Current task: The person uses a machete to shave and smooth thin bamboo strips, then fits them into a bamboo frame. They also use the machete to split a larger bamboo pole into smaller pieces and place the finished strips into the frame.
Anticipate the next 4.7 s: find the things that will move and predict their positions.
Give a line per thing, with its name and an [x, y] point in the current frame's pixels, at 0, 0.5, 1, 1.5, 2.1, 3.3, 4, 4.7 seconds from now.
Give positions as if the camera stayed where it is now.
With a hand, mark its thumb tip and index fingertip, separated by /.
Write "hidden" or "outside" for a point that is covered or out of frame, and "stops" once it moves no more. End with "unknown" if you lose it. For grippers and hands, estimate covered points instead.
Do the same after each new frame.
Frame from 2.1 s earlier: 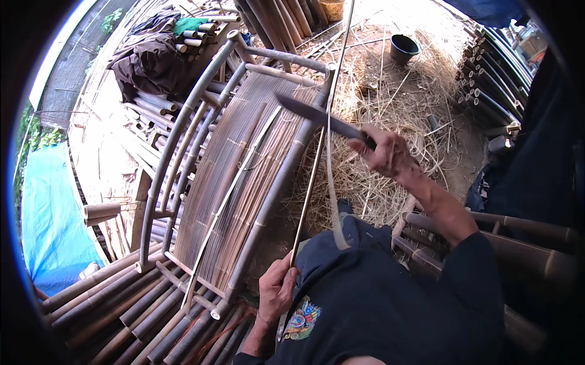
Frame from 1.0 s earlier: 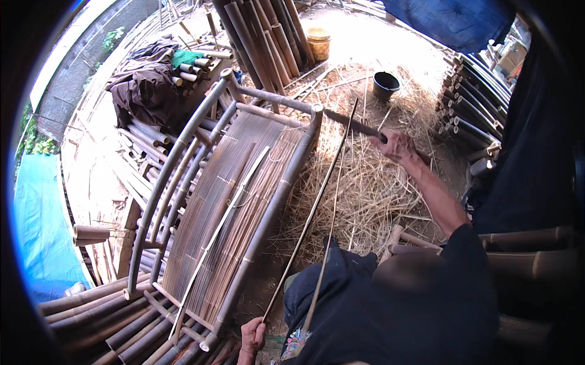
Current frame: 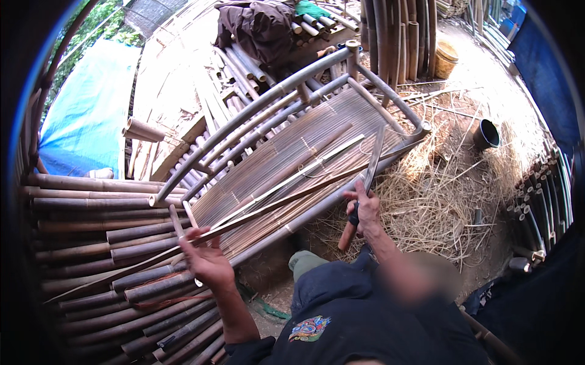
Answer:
machete: [368, 178] [299, 128] [311, 102] [317, 98] [376, 175] [355, 196] [306, 173] [304, 189]
thin bamboo strip: [247, 219] [222, 180] [236, 136] [227, 140] [243, 169] [252, 155] hidden hidden
thin bamboo strip: [265, 194] [265, 194] [265, 194] [265, 194] [265, 194] [265, 194] [272, 192] [196, 218]
left hand: [175, 244]/[192, 231] [160, 220]/[166, 216] [135, 189]/[141, 186] [159, 175]/[158, 181] [207, 189]/[203, 196] [230, 173]/[228, 170] [277, 191]/[275, 194] [106, 208]/[118, 202]
right hand: [359, 181]/[354, 189] [292, 124]/[293, 128] [303, 104]/[303, 108] [312, 101]/[313, 106] [371, 184]/[376, 186] [353, 204]/[356, 207] [318, 186]/[313, 173] [301, 221]/[300, 216]

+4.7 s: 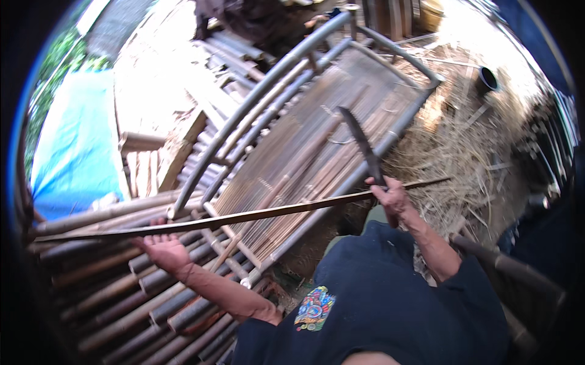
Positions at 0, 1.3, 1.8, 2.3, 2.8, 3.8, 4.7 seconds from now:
machete: [367, 153] [484, 177] [467, 185] [430, 180] [439, 185] [466, 162] [402, 184]
thin bamboo strip: [261, 214] [534, 175] [522, 173] [483, 171] [469, 169] [438, 198] [393, 213]
left hand: [131, 239]/[143, 227] [539, 184]/[524, 171] [537, 174]/[524, 169] [507, 170]/[502, 166] [508, 166]/[500, 163] [418, 242]/[415, 230] [364, 261]/[367, 244]
right hand: [372, 188]/[369, 184] [489, 199]/[487, 201] [465, 200]/[466, 204] [432, 194]/[434, 197] [438, 193]/[438, 196] [456, 167]/[444, 172] [408, 218]/[421, 204]

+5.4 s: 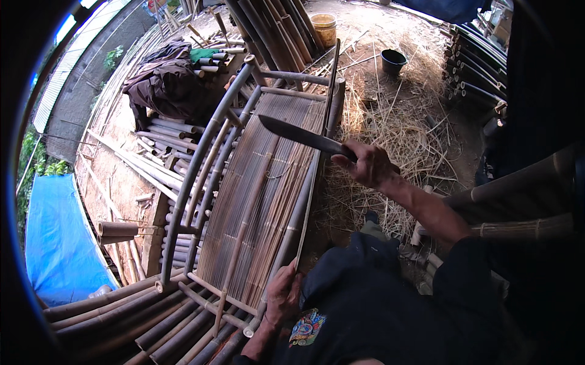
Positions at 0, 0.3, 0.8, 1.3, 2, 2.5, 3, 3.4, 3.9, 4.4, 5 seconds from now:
machete: [320, 143] [323, 135] [360, 71] [294, 193] [312, 136] [346, 133] [353, 91] [403, 57] [368, 88] [345, 74] [352, 115]
thin bamboo strip: [314, 182] [316, 182] [321, 201] [298, 179] [320, 161] [354, 147] [363, 149] [366, 167] [371, 152] [359, 166] [363, 153]
left hand: [300, 278]/[300, 260] [301, 284]/[302, 267] [292, 306]/[293, 294] [289, 227]/[296, 216] [326, 219]/[323, 204] [376, 213]/[365, 202] [389, 225]/[377, 216] [385, 280]/[376, 271] [385, 237]/[367, 217] [377, 238]/[376, 234] [382, 204]/[378, 199]
right hand: [336, 154]/[350, 149] [344, 144]/[355, 143] [380, 87]/[391, 96] [317, 204]/[329, 185] [335, 156]/[341, 146] [370, 124]/[367, 122] [374, 93]/[376, 97] [392, 51]/[399, 66] [360, 98]/[363, 104] [356, 88]/[362, 94] [368, 123]/[374, 123]

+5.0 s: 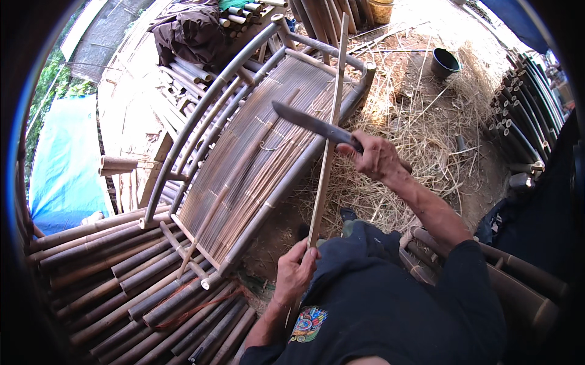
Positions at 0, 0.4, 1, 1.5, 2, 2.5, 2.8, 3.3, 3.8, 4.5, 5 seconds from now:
machete: [329, 131] [347, 101] [327, 149] [377, 98] [304, 182] [346, 96] [365, 72] [316, 180] [383, 65] [379, 78] [332, 156]
thin bamboo strip: [324, 182] [328, 182] [323, 184] [342, 189] [316, 188] [329, 200] [311, 209] [322, 206] [318, 216] [329, 211] [322, 202]
left hand: [314, 249]/[317, 239] [303, 267]/[308, 252] [310, 246]/[315, 230] [309, 285]/[317, 272] [307, 221]/[312, 206] [308, 278]/[311, 260] [299, 279]/[306, 271] [313, 264]/[316, 254] [297, 292]/[304, 286] [299, 287]/[303, 294] [303, 276]/[304, 281]
right hand: [341, 150]/[357, 147] [360, 129]/[374, 131] [342, 170]/[360, 161] [364, 113]/[362, 126] [324, 188]/[340, 169] [369, 116]/[377, 117] [382, 103]/[387, 111] [335, 186]/[351, 171] [389, 94]/[397, 106] [388, 106]/[397, 114] [350, 170]/[365, 158]

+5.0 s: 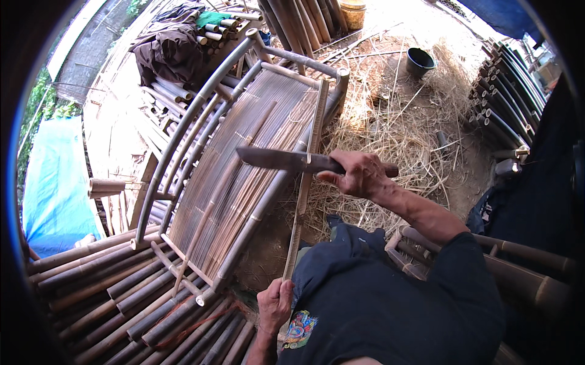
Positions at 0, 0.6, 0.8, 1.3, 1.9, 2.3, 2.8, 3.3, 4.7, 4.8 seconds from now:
machete: [304, 162] [391, 118] [332, 161] [327, 137] [279, 96] [256, 205] [264, 179] [264, 191] [350, 37] [335, 47]
thin bamboo strip: [301, 208] [264, 177] [132, 134] [293, 165] [252, 168] [255, 157] [260, 153] [276, 149] stops
left hand: [288, 282]/[290, 286] [250, 268]/[251, 265] [196, 211]/[203, 206] [206, 254]/[218, 230] [242, 247]/[253, 235] [259, 216]/[263, 209] [263, 228]/[264, 214] [264, 258]/[265, 247] [256, 287]/[258, 275] [258, 276]/[259, 262]
right hand: [322, 174]/[337, 161] [387, 100]/[386, 112] [325, 171]/[327, 177] [308, 142]/[306, 151] [267, 112]/[282, 114] [271, 217]/[289, 194] [278, 190]/[295, 170] [283, 184]/[300, 163] [359, 50]/[374, 65] [347, 64]/[361, 76]

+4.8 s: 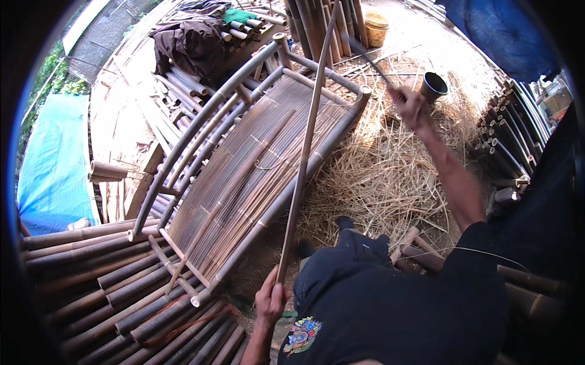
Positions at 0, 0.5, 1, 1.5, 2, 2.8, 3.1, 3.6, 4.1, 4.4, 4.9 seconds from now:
machete: [378, 71] [292, 178] [326, 94] [341, 85] [329, 102] [343, 80] [352, 72] [302, 194] [337, 131] [384, 72] [353, 109]
thin bamboo strip: [304, 160] [302, 153] [323, 152] [331, 155] [315, 156] [333, 150] [333, 155] [311, 157] [326, 164] [344, 169] [330, 180]
left hand: [277, 286]/[279, 271] [294, 215]/[297, 198] [299, 254]/[301, 234] [298, 281]/[299, 262] [308, 228]/[311, 202] [305, 272]/[303, 252] [296, 282]/[299, 267] [302, 236]/[301, 221] [297, 278]/[297, 265] [289, 301]/[292, 293] [296, 260]/[322, 259]
right hand: [388, 89]/[395, 102] [315, 205]/[326, 186] [341, 138]/[349, 137] [360, 112]/[366, 114] [320, 138]/[324, 147] [364, 109]/[368, 110] [367, 104]/[373, 110] [321, 208]/[335, 187] [351, 154]/[366, 149] [394, 101]/[397, 114] [333, 134]/[340, 149]

